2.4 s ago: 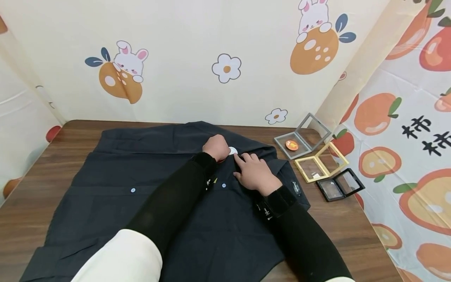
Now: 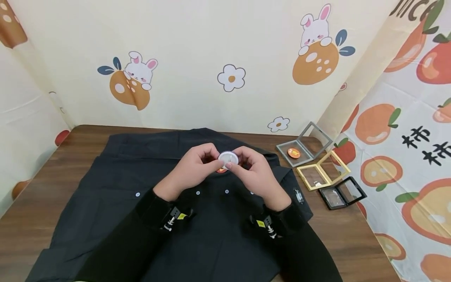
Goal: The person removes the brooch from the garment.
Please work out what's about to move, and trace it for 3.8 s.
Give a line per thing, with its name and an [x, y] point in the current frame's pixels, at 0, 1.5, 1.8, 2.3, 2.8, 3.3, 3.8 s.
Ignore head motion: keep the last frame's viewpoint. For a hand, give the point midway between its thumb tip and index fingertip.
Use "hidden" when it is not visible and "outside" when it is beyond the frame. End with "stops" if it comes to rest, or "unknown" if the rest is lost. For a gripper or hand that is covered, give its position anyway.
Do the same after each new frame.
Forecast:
round purple brooch with white back: [228, 160] [227, 161] [226, 161] [228, 167] [236, 177] [240, 191] [249, 189]
left hand: [222, 164] [221, 164] [219, 162] [224, 169] [229, 177] [232, 191] [218, 181]
right hand: [228, 162] [227, 161] [226, 162] [230, 166] [233, 176] [234, 190] [249, 194]

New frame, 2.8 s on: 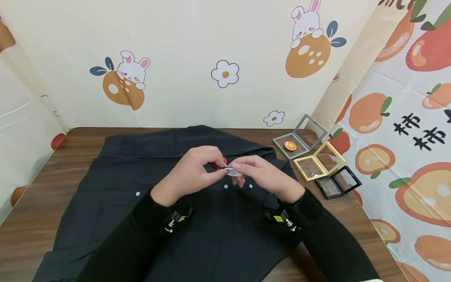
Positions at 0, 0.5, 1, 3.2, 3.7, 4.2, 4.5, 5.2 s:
round purple brooch with white back: [233, 171] [237, 185] [247, 183] hidden hidden [310, 166] stops
left hand: [226, 172] [230, 185] [216, 177] [203, 176] [203, 176] [202, 176] [202, 178] [211, 168]
right hand: [230, 171] [232, 185] [247, 188] unknown

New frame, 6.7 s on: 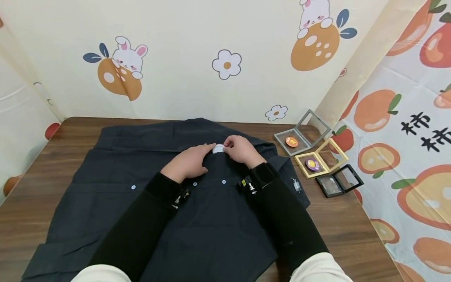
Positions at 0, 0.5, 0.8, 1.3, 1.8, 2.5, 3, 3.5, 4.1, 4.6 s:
right hand: [223, 149] [221, 147] [219, 152] [218, 156] [217, 162] [216, 162] [216, 162] [216, 162] [217, 163] [217, 157]

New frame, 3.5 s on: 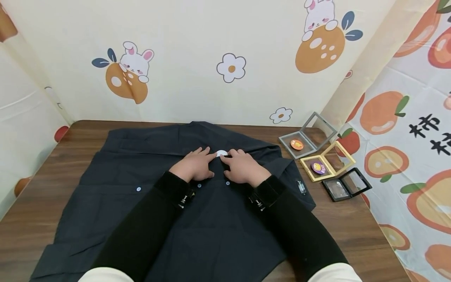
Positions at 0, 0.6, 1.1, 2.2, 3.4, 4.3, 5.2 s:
round red brooch with white back: [221, 154] [222, 153] [221, 153] [222, 152] [219, 151] [214, 145] [220, 158]
right hand: [221, 165] [221, 166] [221, 159] [225, 151] [223, 149] [218, 142] [220, 153]

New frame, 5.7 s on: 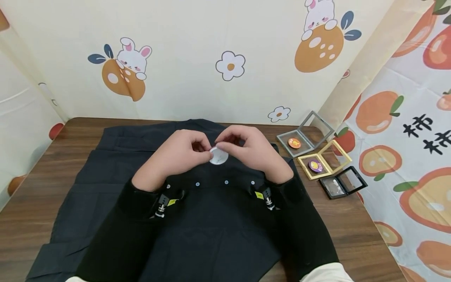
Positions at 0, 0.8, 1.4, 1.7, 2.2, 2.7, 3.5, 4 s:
round red brooch with white back: [218, 155] [221, 143] [224, 148] [224, 149] [226, 149] [224, 148] stops
right hand: [218, 145] [224, 147] stops

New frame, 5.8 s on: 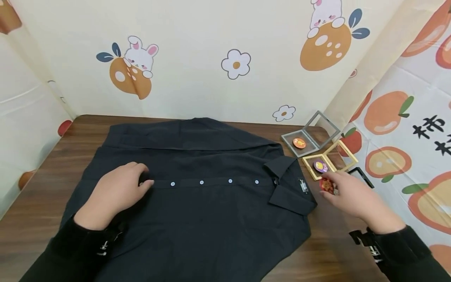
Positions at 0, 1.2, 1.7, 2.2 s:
round red brooch with white back: [327, 186] [334, 182] [337, 183] hidden
left hand: [148, 180] [150, 190] unknown
right hand: [321, 186] [341, 191] [344, 189] unknown

